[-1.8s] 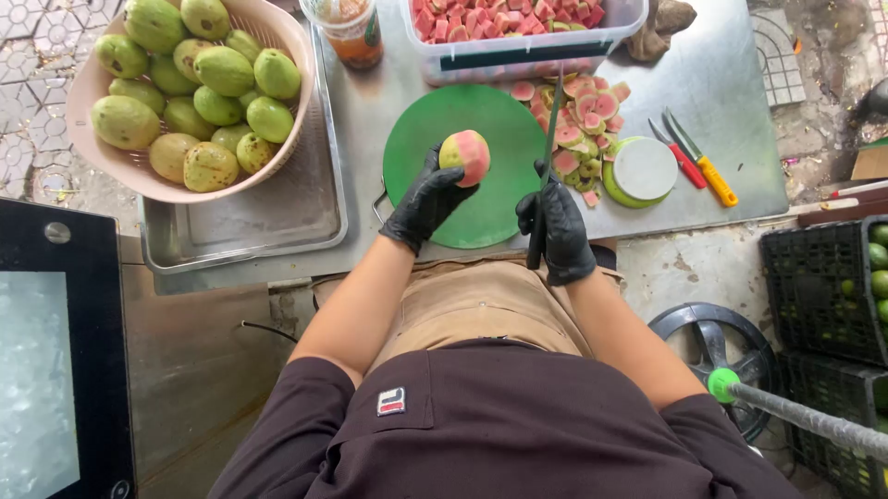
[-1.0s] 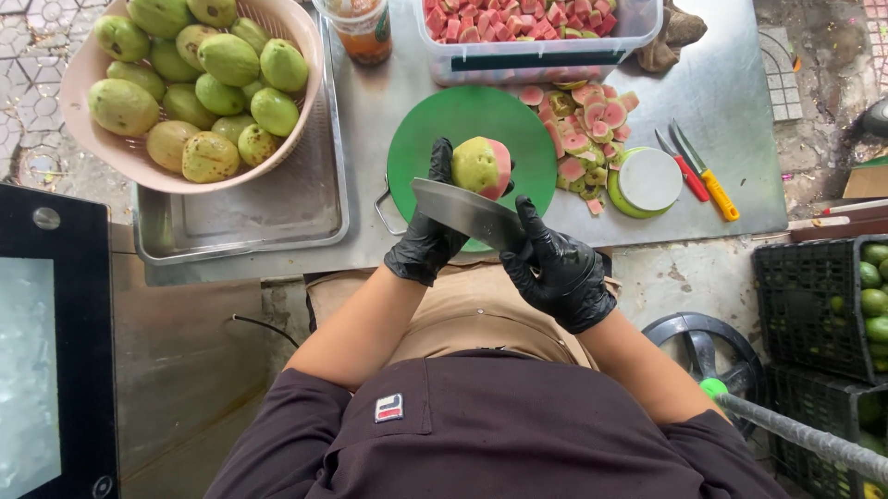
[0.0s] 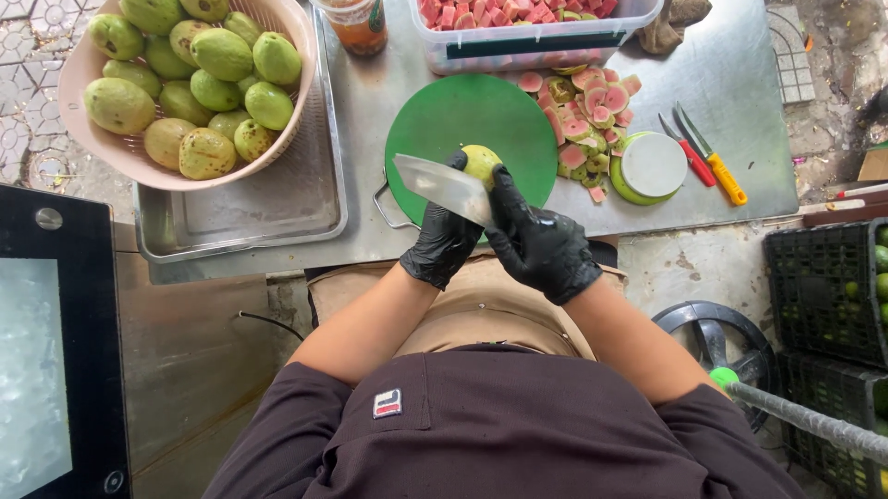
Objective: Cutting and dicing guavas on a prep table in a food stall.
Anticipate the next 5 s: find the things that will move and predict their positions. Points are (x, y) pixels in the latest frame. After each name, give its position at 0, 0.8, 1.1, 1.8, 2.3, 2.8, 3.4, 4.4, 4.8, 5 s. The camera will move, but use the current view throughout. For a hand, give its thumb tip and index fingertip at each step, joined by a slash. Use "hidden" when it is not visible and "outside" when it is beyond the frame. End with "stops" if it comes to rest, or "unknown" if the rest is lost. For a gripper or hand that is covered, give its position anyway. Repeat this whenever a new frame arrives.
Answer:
large kitchen knife with black handle: (461, 195) (466, 183) (476, 165) (593, 106) (567, 129) (522, 162) (477, 184) (471, 196) (459, 193) (461, 194)
green guava with pink flesh: (479, 166) (474, 169) (475, 213) (473, 172) (453, 168) (448, 176) (448, 170) (440, 176) stops
left hand: (453, 166)/(476, 159) (454, 159)/(478, 156) (464, 180)/(492, 176) (492, 204)/(466, 142) (467, 192)/(444, 144) (452, 186)/(437, 153) (452, 182)/(434, 167) (446, 185)/(434, 174) (442, 183)/(430, 177) (442, 186)/(424, 172)
right hand: (493, 232)/(504, 167) (499, 219)/(505, 160) (506, 212)/(510, 161) (606, 109)/(587, 141) (556, 163)/(568, 139) (531, 200)/(534, 168) (506, 229)/(487, 183) (496, 238)/(480, 190) (481, 236)/(462, 190) (483, 233)/(464, 189)

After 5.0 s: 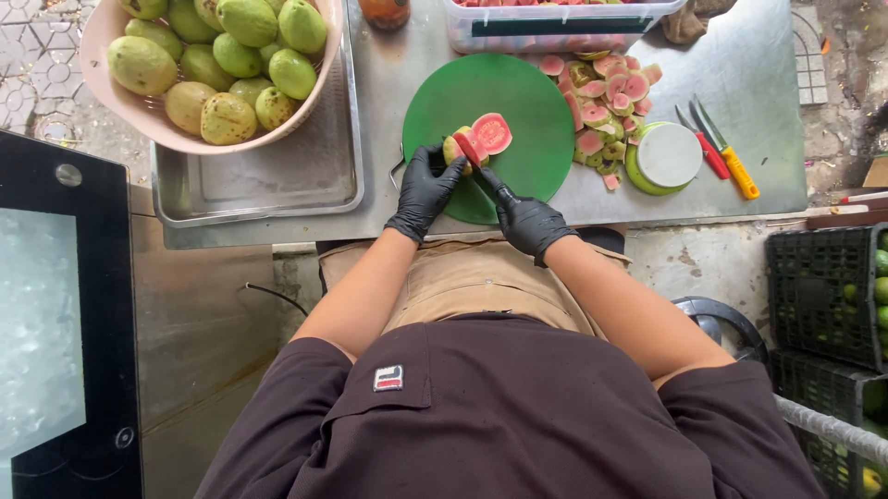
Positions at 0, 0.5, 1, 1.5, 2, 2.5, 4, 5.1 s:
large kitchen knife with black handle: (481, 169) (520, 160) (519, 147) (465, 213) (447, 201) (454, 194) (611, 91) (475, 189)
green guava with pink flesh: (457, 150) (442, 161) (452, 142) (473, 160) (484, 164) (490, 172) (467, 157) (475, 151)
left hand: (462, 161)/(444, 146) (448, 189)/(447, 131) (431, 111)/(472, 110) (442, 112)/(497, 115) (469, 132)/(502, 134) (480, 137)/(513, 149) (441, 124)/(481, 121) (434, 127)/(477, 111)
right hand: (501, 210)/(486, 165) (532, 198)/(536, 154) (540, 215)/(544, 167) (508, 246)/(510, 193) (496, 234)/(489, 181) (506, 230)/(506, 170) (639, 85)/(599, 110) (508, 225)/(518, 165)

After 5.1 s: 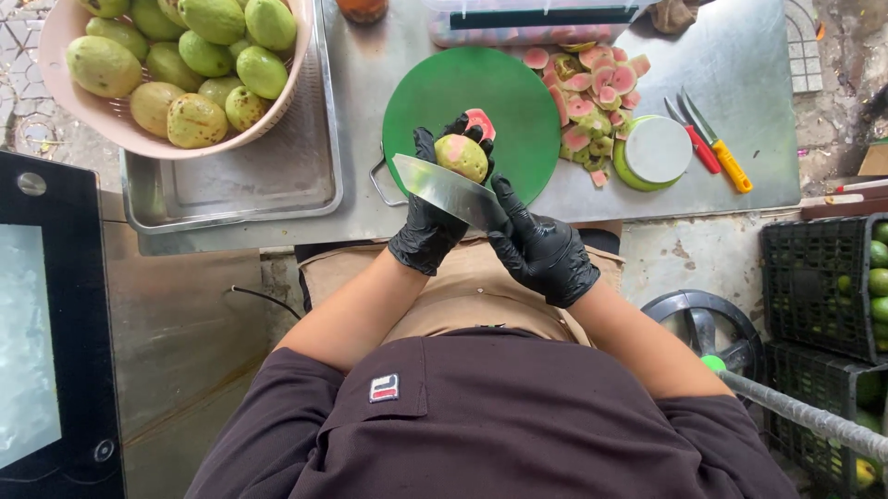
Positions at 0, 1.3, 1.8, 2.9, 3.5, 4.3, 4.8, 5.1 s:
large kitchen knife with black handle: (461, 198) (457, 170) (602, 84) (449, 171) (452, 172) (463, 159) (598, 93) (599, 102)
green guava with pink flesh: (461, 158) (470, 188) (455, 161) (465, 143) (471, 149) (474, 181) (467, 155) (466, 152)
left hand: (418, 134)/(462, 117) (449, 174)/(478, 128) (412, 131)/(461, 122) (426, 132)/(454, 117) (448, 144)/(469, 119) (452, 153)/(486, 132) (437, 122)/(481, 111) (429, 120)/(465, 115)
right hand: (494, 234)/(503, 173) (501, 220)/(500, 160) (621, 104)/(586, 128) (488, 209)/(487, 153) (497, 211)/(502, 144) (508, 201)/(507, 151) (611, 111)/(576, 127) (616, 102)/(585, 122)

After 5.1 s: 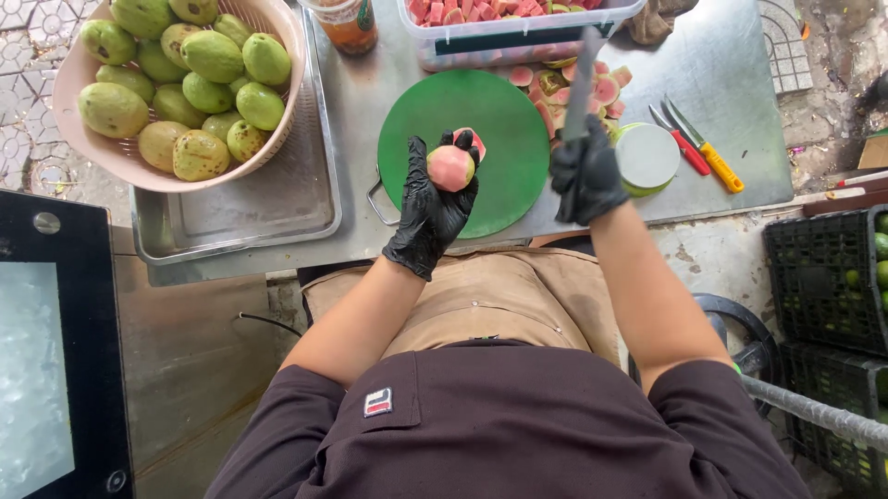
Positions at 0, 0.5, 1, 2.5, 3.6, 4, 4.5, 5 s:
large kitchen knife with black handle: (577, 111) (445, 179) (438, 169) (578, 98) (427, 192) (432, 181) (445, 156) (581, 106)
green guava with pink flesh: (450, 168) (445, 156) (450, 159) (462, 180) (458, 174) (462, 192) (466, 199) (413, 132)
left hand: (411, 139)/(447, 133) (410, 148)/(432, 128) (430, 152)/(444, 139) (436, 148)/(481, 140) (461, 171)/(464, 154) (456, 175)/(466, 160) (460, 178)/(484, 159) (435, 141)/(411, 106)
right hand: (593, 109)/(565, 131) (482, 221)/(486, 168) (477, 209)/(474, 160) (602, 107)/(606, 93) (476, 228)/(465, 178) (481, 217)/(473, 169) (492, 208)/(482, 170) (599, 102)/(578, 129)

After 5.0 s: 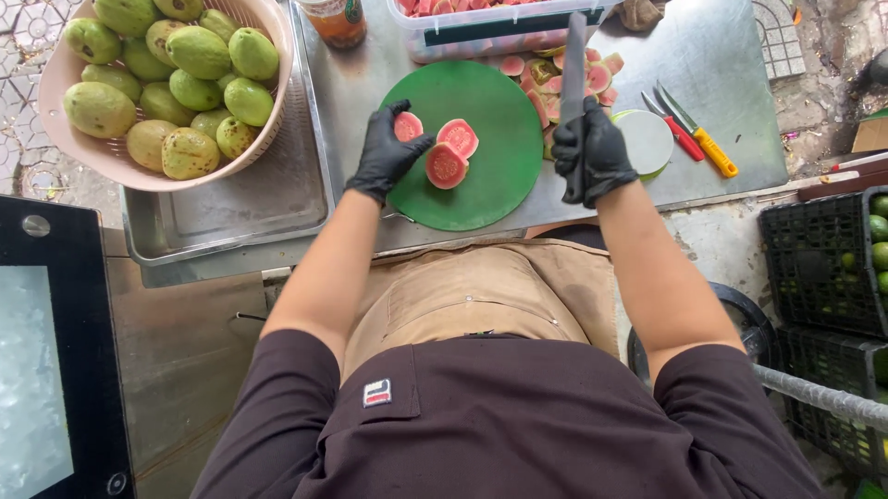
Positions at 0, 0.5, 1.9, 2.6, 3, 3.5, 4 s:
large kitchen knife with black handle: (573, 97) (575, 102) (477, 185) (468, 190) (465, 196) (517, 169) (503, 167)
round pink guava middle slice: (445, 166) (446, 159) (451, 172) (452, 177) (451, 181) (465, 168) (449, 171)
left hand: (429, 137)/(404, 103) (465, 179)/(446, 130) (458, 197)/(426, 161) (455, 204)/(424, 178) (452, 205)/(426, 188) (452, 183)/(471, 157) (441, 194)/(438, 156)
right hand: (591, 93)/(571, 120) (575, 106)/(581, 88) (507, 224)/(485, 180) (501, 227)/(476, 182) (496, 233)/(472, 190) (532, 210)/(529, 161) (522, 204)/(513, 160)

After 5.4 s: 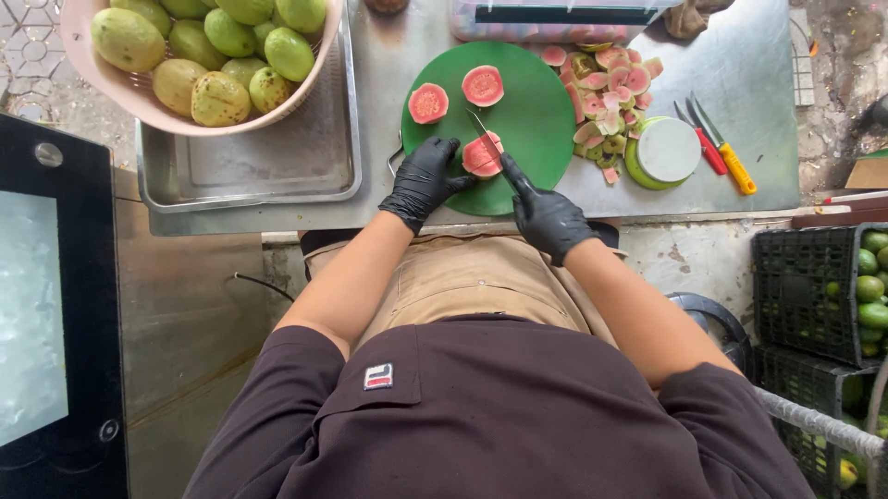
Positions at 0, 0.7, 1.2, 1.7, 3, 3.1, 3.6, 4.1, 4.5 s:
large kitchen knife with black handle: (499, 155) (497, 150) (516, 177) outside (633, 123) (606, 124) (528, 158) (514, 157) (516, 155)
pink guava end slice: (483, 86) (483, 86) (483, 86) (483, 86) (488, 100) (504, 116) (498, 139) stops
left hand: (471, 177)/(459, 142) (473, 178)/(457, 145) (494, 172)/(490, 111) outside (494, 107)/(491, 86) (502, 135)/(507, 110) (492, 157)/(486, 128) (489, 159)/(482, 136) (485, 157)/(476, 140)
right hand: (517, 202)/(507, 151) (516, 192)/(510, 147) (528, 195)/(524, 161) (666, 24)/outside (633, 184)/(645, 143) (609, 190)/(609, 157) (545, 204)/(544, 155) (529, 202)/(521, 154) (534, 203)/(529, 152)

